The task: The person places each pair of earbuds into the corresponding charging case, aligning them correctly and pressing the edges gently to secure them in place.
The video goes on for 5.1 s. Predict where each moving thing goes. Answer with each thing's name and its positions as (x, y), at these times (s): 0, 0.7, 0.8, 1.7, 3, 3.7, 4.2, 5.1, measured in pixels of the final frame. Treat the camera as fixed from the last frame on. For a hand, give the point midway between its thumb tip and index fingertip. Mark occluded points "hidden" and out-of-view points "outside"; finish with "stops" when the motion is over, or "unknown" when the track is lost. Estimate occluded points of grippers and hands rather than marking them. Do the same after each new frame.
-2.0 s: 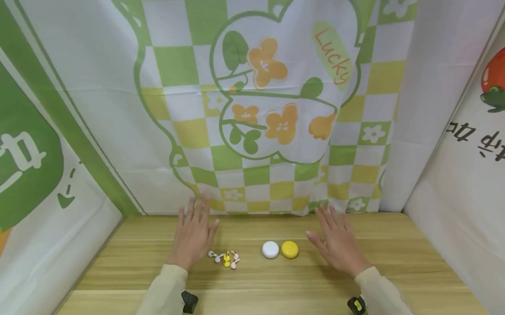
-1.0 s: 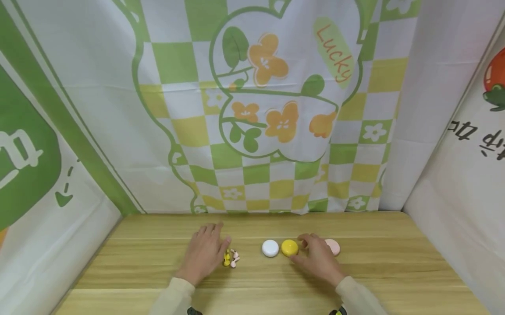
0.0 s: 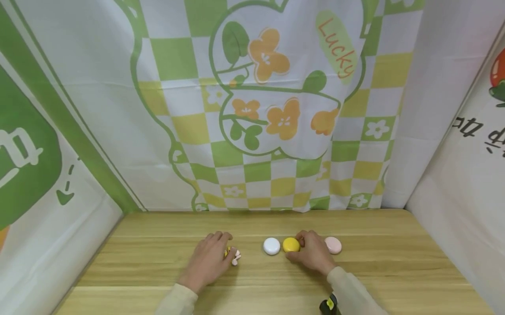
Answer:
yellow charging case: (291, 245) (290, 240) (288, 240) (276, 242) (277, 232) stops
left hand: (228, 242) (249, 236) (254, 236) (268, 240) (267, 230) (266, 225) stops
right hand: (283, 245) (282, 240) (281, 240) (269, 243) (272, 232) stops

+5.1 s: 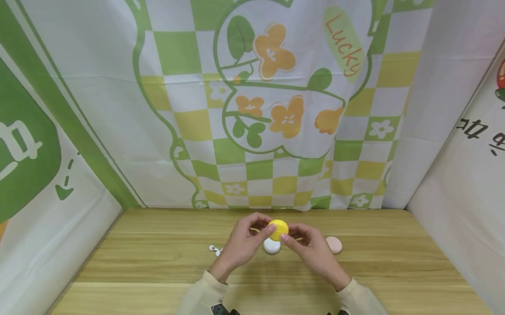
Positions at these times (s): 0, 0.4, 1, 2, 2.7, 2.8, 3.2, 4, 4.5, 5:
yellow earbud: hidden hidden hidden (228, 259) (228, 259) (228, 257) (227, 252) (227, 240) (245, 227) (251, 226)
left hand: (268, 223) (268, 223) (268, 220) (239, 219) (221, 250) (222, 253) (222, 254) (218, 242) (236, 229) (243, 226)

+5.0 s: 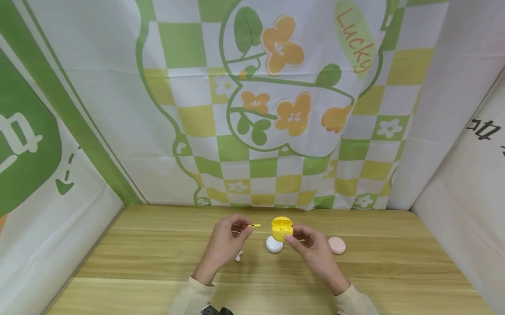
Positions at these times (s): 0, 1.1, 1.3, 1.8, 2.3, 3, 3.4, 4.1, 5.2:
yellow earbud: (254, 226) (258, 228) (259, 227) (265, 229) (266, 230) stops
left hand: (246, 225) (250, 224) (251, 225) (257, 227) (259, 228) (261, 229) stops

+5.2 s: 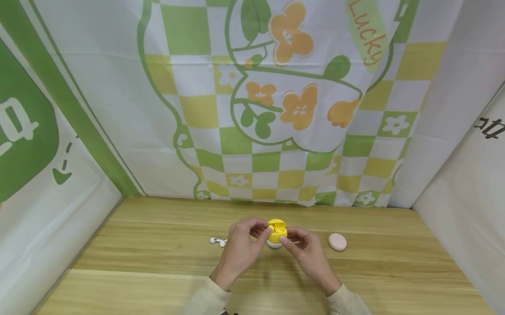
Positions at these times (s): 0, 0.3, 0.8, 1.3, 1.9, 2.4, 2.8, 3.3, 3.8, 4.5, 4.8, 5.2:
yellow earbud: hidden hidden hidden hidden (234, 240) (234, 240) (232, 241) (238, 235) (252, 226) (265, 227) stops
left hand: (264, 227) (263, 228) (263, 227) (246, 220) (230, 226) (226, 240) (226, 242) (230, 236) (245, 227) (256, 227) (257, 226) (255, 222)

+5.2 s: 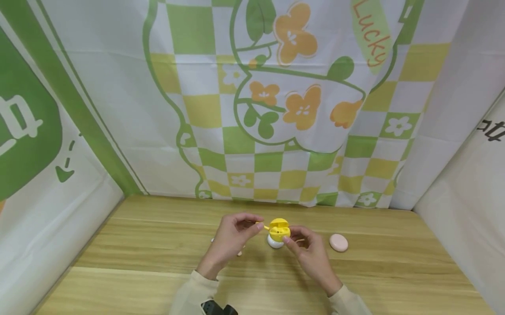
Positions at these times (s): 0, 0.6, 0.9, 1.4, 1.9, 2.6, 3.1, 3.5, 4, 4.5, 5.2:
yellow earbud: (265, 227) (266, 226) (268, 227) (272, 228) (273, 229) (276, 233) (277, 233) (277, 234) hidden hidden hidden
left hand: (257, 222) (260, 225) (263, 226) (265, 226) (267, 228) (267, 230) (267, 230) (266, 230) (257, 220) (260, 223) (264, 231)

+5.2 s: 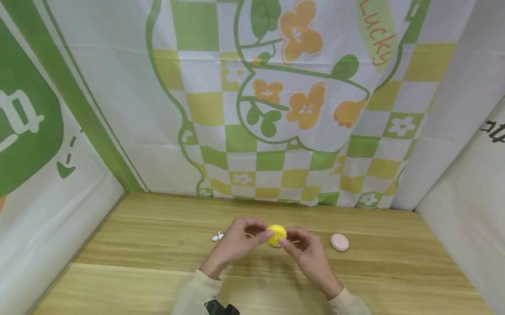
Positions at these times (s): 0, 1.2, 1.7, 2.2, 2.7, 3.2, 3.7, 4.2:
yellow charging case: (276, 235) (275, 236) (278, 241) (280, 243) (293, 237) (331, 232) (360, 232) (366, 238)
left hand: (265, 230) (266, 232) (268, 237) (267, 236) (253, 227) (231, 224) (220, 226) (218, 225)
right hand: (272, 235) (273, 236) (271, 242) (271, 242) (285, 238) (321, 230) (349, 231) (355, 236)

